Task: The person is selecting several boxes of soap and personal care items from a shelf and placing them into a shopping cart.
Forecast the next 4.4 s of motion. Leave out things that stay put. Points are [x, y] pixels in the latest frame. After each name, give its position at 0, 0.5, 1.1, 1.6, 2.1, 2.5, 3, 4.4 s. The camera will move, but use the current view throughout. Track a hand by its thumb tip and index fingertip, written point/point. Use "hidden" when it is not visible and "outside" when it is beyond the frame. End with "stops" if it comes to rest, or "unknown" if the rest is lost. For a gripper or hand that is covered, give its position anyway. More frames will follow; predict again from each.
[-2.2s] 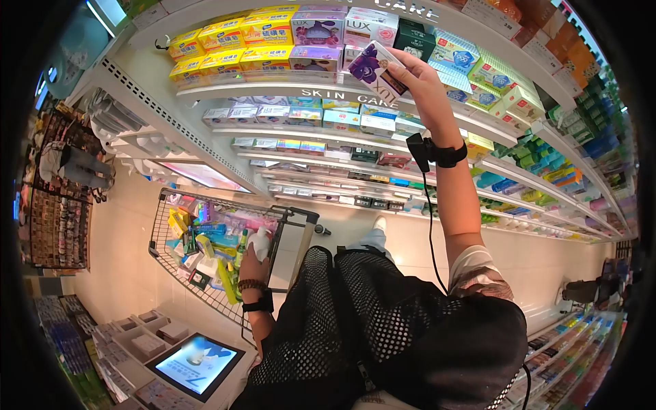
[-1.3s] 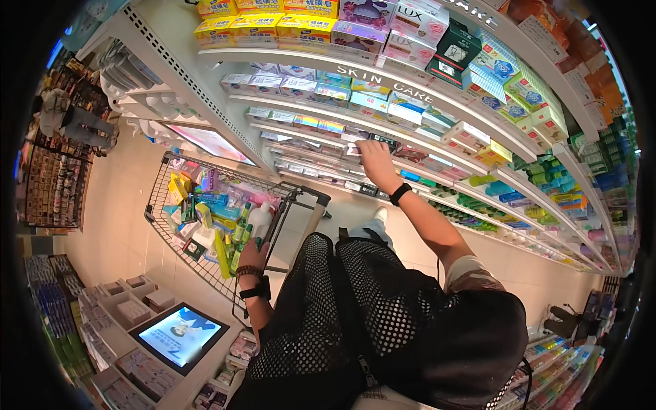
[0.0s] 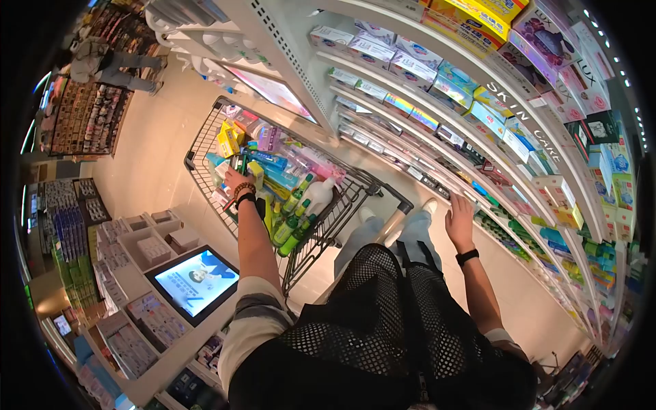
dark green soap box: [239, 164] [298, 172] [477, 158] [468, 154] hidden hidden hidden hidden
shiny lilac LUX soap box: [269, 137] [269, 137] [269, 137] [269, 137] [269, 135] [355, 193] [571, 59] [542, 51]
left hand: [246, 181]/[223, 176] [320, 177]/[301, 171] [303, 206]/[292, 197] [256, 199]/[246, 195] [281, 137]/[262, 139] [348, 176]/[359, 182] [332, 195]/[345, 192] [250, 147]/[240, 148]
right hand: [445, 216]/[445, 195] [451, 203]/[452, 187] [479, 164]/[478, 148] [478, 165]/[478, 154] [461, 204]/[464, 177] [438, 203]/[444, 168] [596, 107]/[614, 97] [472, 165]/[473, 138]

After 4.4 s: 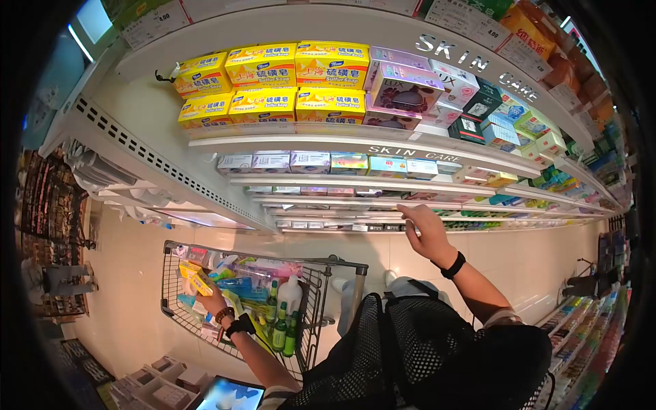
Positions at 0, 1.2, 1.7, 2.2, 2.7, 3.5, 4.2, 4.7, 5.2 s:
wire shopping cart: [251, 302] [251, 302] [251, 302] [251, 302] [251, 302] [261, 314] [278, 322] [305, 319] [326, 297]
yellow sulfur soap box: [196, 279] [310, 92] [344, 91] stops
yellow sulfur soap box: hidden [192, 294] [189, 275] [248, 309] [305, 199] [273, 80] stops
left hand: [224, 278]/[215, 281] [199, 295]/[198, 295] [199, 277]/[183, 277] [231, 323]/[238, 313] [304, 328]/[302, 321] [291, 384]/[278, 387] [337, 397]/[321, 394] outside/[318, 409] [268, 332]/[259, 326]
right hand: [401, 228]/[391, 210] [337, 133]/[310, 104] [366, 284]/[349, 272] [303, 302]/[289, 282] [340, 246]/[318, 234] [326, 337]/[309, 335] [366, 379]/[374, 368] [405, 345]/[417, 328] [439, 331]/[451, 314]

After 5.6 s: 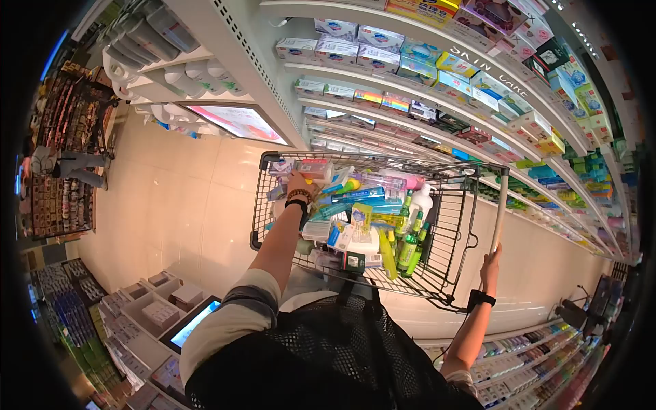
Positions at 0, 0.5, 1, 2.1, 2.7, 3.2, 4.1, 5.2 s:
wire shopping cart: [369, 220] [391, 210] [391, 210] [391, 210] [391, 210] [391, 210] [391, 210] [414, 207]
yellow sulfur soap box: [303, 182] [299, 194] [273, 183] outside outside outside stops
light green soap box: [361, 218] hidden hidden hidden hidden [399, 218] [372, 252] [615, 161]
left hand: [317, 187]/[298, 176] [280, 214]/[278, 176] [238, 168]/[258, 169] [195, 195]/[197, 179] [199, 199]/[202, 187] [249, 210]/[250, 198] [350, 274]/[367, 227] [317, 247]/[302, 221]
right hand: [489, 254]/[501, 242] [349, 190]/[343, 172] [245, 210]/[275, 159] outside [347, 86]/[338, 77] [391, 205]/[405, 195] [420, 255]/[390, 234] [604, 163]/[615, 154]

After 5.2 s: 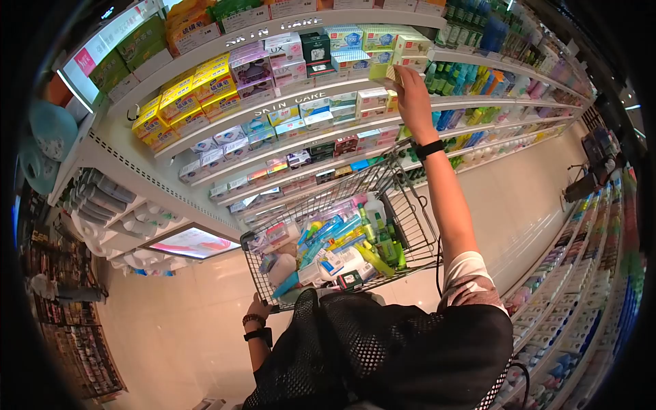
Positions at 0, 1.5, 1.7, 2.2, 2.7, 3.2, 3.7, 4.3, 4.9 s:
wire shopping cart: [333, 238] [341, 246] stops
white and blue soap box: [329, 263] [329, 263] [329, 263] [322, 269] [275, 287] [291, 283] [316, 162] [313, 121] [317, 119]
left hand: [271, 305]/[253, 292] [276, 340]/[266, 337] [272, 336]/[262, 332] [270, 308]/[266, 301] [280, 297]/[258, 269] [288, 299]/[270, 267] [260, 300]/[242, 281] [262, 318]/[241, 303] [253, 325]/[239, 313]
right hand: [398, 78]/[396, 60] [328, 240]/[320, 230] [326, 242]/[326, 233] [325, 277]/[323, 255] [293, 297]/[281, 253] [291, 291]/[278, 270] [324, 156]/[319, 142] [320, 120]/[309, 107] [300, 277]/[295, 270]

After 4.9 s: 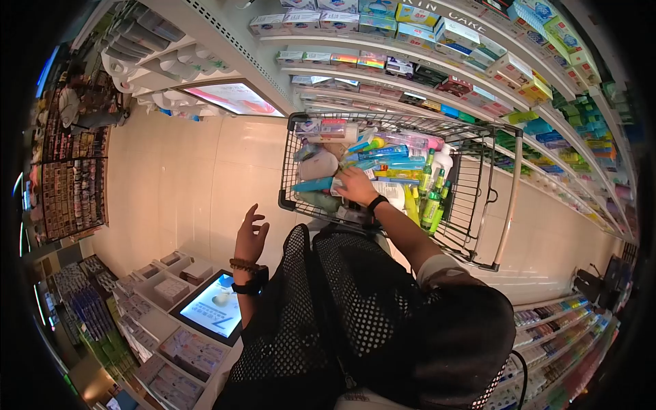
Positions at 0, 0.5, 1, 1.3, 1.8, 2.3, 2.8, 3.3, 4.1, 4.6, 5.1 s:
white and teal soap box: [340, 187] [329, 185] [347, 203] [354, 190] [355, 206] [382, 182] [487, 61] [480, 62] [486, 63] stops
flat blue and yellow cartoon box: hidden hidden hidden hidden hidden hidden hidden hidden hidden [362, 150] [345, 160]
left hand: [268, 224]/[257, 203] [308, 207]/[304, 174] [340, 197]/[350, 195] [328, 193]/[345, 185] [341, 231]/[345, 208] [315, 204]/[316, 202] [289, 213]/[292, 209] [292, 222]/[295, 217] [301, 222]/[304, 217] [257, 247]/[261, 243] [237, 224]/[241, 221]
right hand: [342, 186]/[340, 176] [341, 191]/[332, 184] [355, 226]/[351, 208] [361, 216]/[359, 200] [353, 227]/[353, 202] [406, 183]/[409, 167] [502, 78]/[510, 70] [493, 67]/[489, 58] [377, 185]/[376, 177] [359, 144]/[361, 143] [353, 153]/[352, 146]

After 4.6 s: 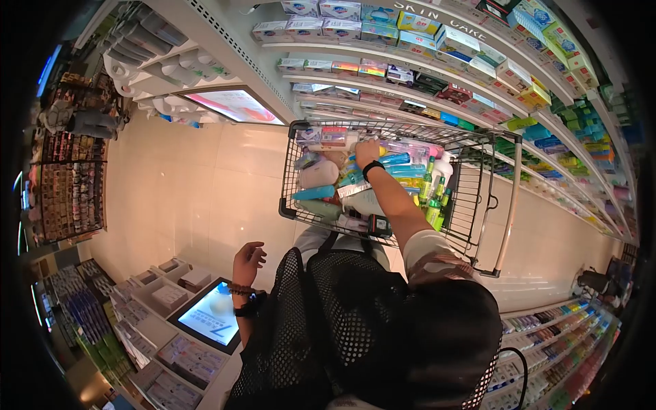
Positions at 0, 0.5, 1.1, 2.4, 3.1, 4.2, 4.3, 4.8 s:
flat blue and yellow cartoon box: [365, 156] [349, 165] [437, 267] [600, 262] [632, 190] [626, 208] [626, 208] hidden
left hand: [260, 250]/[263, 246] [239, 227]/[243, 223] [392, 259]/[397, 244] [585, 262]/[585, 258] [598, 200]/[595, 195] [548, 299]/[544, 296] [539, 313]/[535, 310] [482, 341]/[473, 340]
right hand: [362, 149]/[363, 149] [356, 158]/[355, 151] [458, 263]/[458, 244] [598, 264]/[597, 259] [630, 192]/[632, 189] [603, 224]/[605, 219] [590, 236]/[590, 232] [539, 259]/[537, 254]

